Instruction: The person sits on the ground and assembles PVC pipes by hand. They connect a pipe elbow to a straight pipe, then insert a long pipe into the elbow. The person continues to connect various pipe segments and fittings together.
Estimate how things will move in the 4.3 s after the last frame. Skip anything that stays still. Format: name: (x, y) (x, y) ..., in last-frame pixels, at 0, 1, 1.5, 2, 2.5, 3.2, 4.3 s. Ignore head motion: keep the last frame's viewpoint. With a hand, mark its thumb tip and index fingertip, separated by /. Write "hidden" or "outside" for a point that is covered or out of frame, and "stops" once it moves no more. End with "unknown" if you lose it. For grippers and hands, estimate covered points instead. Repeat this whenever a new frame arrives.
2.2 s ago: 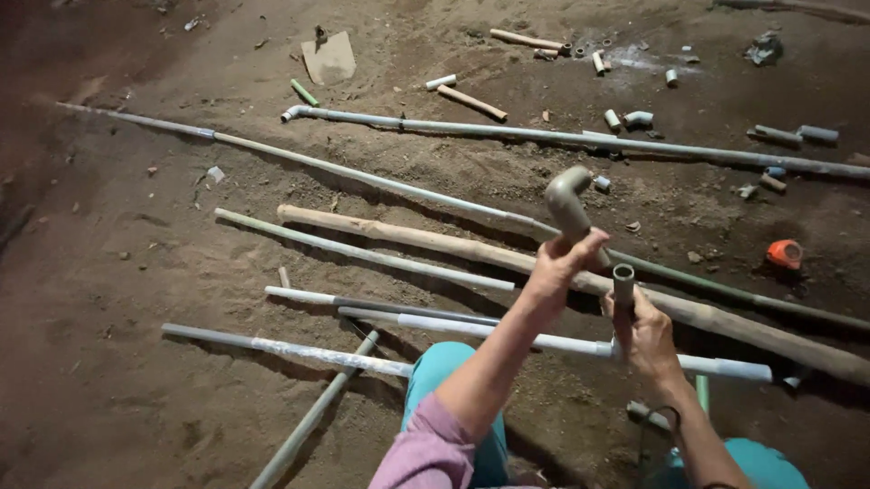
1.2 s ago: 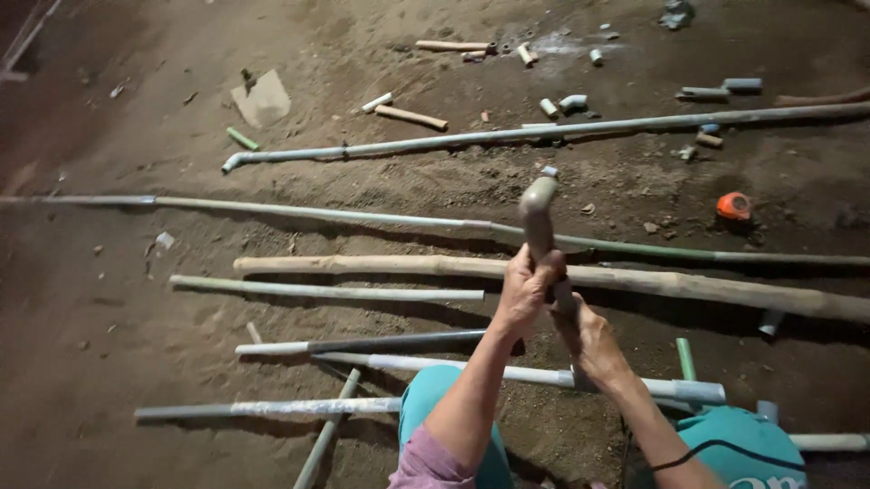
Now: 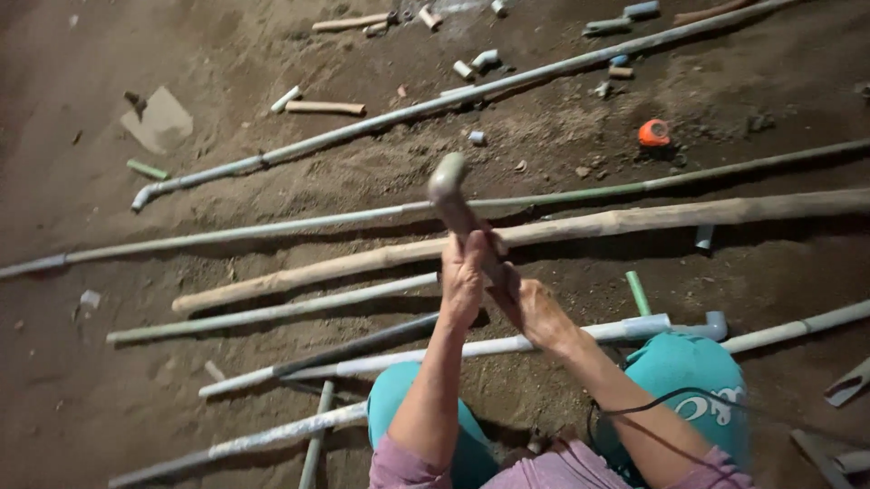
grey PVC pipe with elbow: (459, 217) (476, 232) (479, 194) (541, 163) (514, 184) (514, 208) (486, 222)
long white PVC pipe with grey tee branch: (489, 346) (505, 328) (476, 315) (437, 289) (457, 285) (463, 290) (472, 311)
left hand: (478, 230)/(488, 235) (504, 256)/(501, 241) (527, 267)/(532, 242) (562, 257)/(548, 272) (555, 256)/(549, 284) (558, 272)/(548, 288) (503, 264)/(521, 257)
right hand: (504, 290)/(498, 282) (498, 282)/(494, 250) (489, 242)/(485, 224) (513, 213)/(514, 199) (495, 207)/(498, 220) (505, 237)/(494, 230) (476, 256)/(483, 236)

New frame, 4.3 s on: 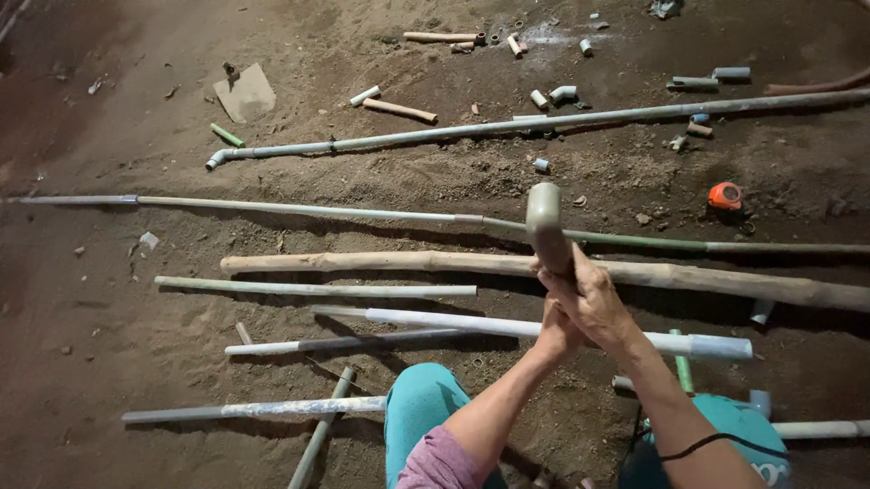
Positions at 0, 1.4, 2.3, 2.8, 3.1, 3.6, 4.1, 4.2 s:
grey PVC pipe with elbow: (551, 244) (510, 253) (491, 239) (558, 249) (582, 248) (606, 240) (613, 250) (612, 252)
long white PVC pipe with grey tee branch: (517, 329) (480, 318) (493, 320) (458, 344) (460, 336) (427, 333) (416, 326) (416, 328)
left hand: (558, 290)/(577, 286) (523, 282)/(541, 284) (563, 264)/(575, 267) (569, 302)/(573, 301) (574, 312)/(573, 313) (584, 308)/(586, 288) (586, 301)/(586, 278) (587, 301)/(587, 279)
right hand: (535, 275)/(545, 257) (531, 286)/(538, 255) (549, 294)/(555, 260) (539, 269)/(534, 268) (539, 276)/(539, 276) (557, 263)/(563, 260) (568, 276)/(573, 275) (570, 283)/(570, 273)

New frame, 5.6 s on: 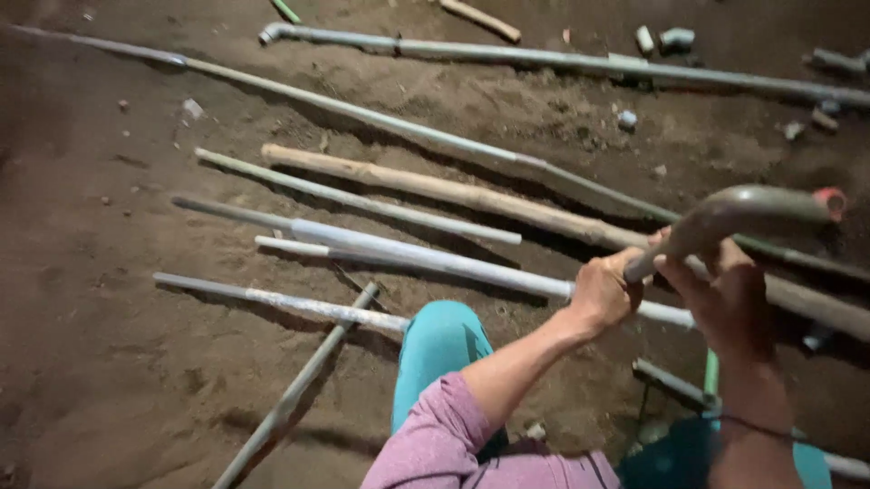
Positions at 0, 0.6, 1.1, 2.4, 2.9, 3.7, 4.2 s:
grey PVC pipe with elbow: (697, 228) (685, 230) (666, 231) (659, 222) (640, 218) (622, 212) (625, 214)
long white PVC pipe with grey tee branch: (462, 265) (462, 261) (475, 266) (482, 262) (486, 262) (490, 268) (493, 271)
left hand: (637, 275)/(651, 268) (648, 273)/(643, 277) (644, 270)/(650, 269) (633, 272)/(629, 280) (628, 281)/(639, 283) (636, 273)/(645, 279) (642, 268)/(651, 276)
right hand: (663, 260)/(667, 240) (660, 252)/(662, 225) (657, 253)/(666, 218) (648, 243)/(649, 226) (629, 249)/(648, 234) (613, 248)/(626, 232) (611, 249)/(624, 237)

